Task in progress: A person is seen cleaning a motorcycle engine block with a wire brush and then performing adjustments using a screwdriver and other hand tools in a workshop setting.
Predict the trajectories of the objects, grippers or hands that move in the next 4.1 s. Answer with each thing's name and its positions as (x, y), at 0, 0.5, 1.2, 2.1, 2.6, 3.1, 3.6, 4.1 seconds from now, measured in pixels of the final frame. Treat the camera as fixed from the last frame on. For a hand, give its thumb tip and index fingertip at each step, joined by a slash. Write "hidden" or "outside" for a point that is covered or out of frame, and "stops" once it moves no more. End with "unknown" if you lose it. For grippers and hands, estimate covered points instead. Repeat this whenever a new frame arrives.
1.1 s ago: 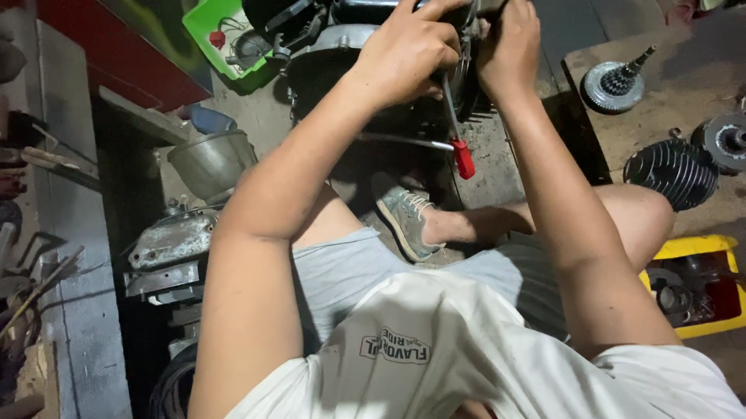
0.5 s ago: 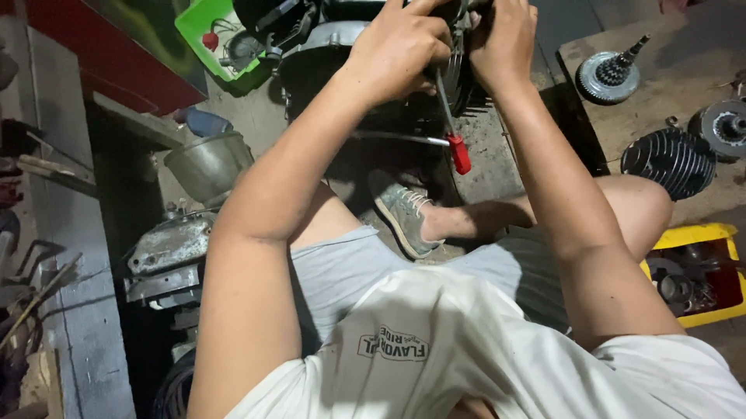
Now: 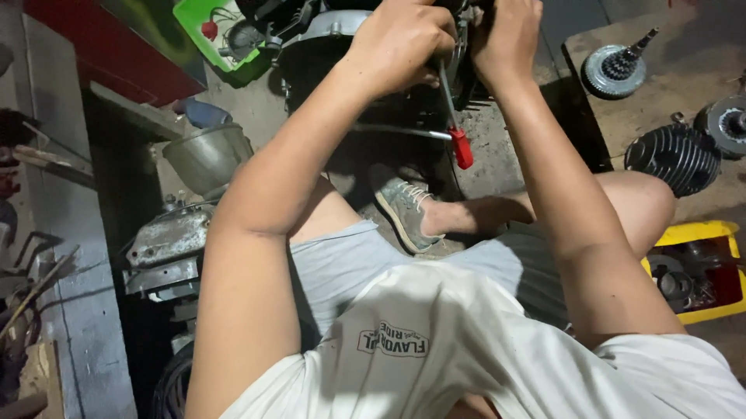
metal socket wrench: hidden hidden hidden outside (509, 32) (494, 28) (491, 28) (487, 22)
right hand: (482, 16)/(479, 4) outside/(483, 17) (478, 8)/outside (507, 5)/(501, 5) (489, 41)/(480, 31) (478, 34)/(475, 25) (478, 29)/(473, 21) (478, 30)/(480, 26)

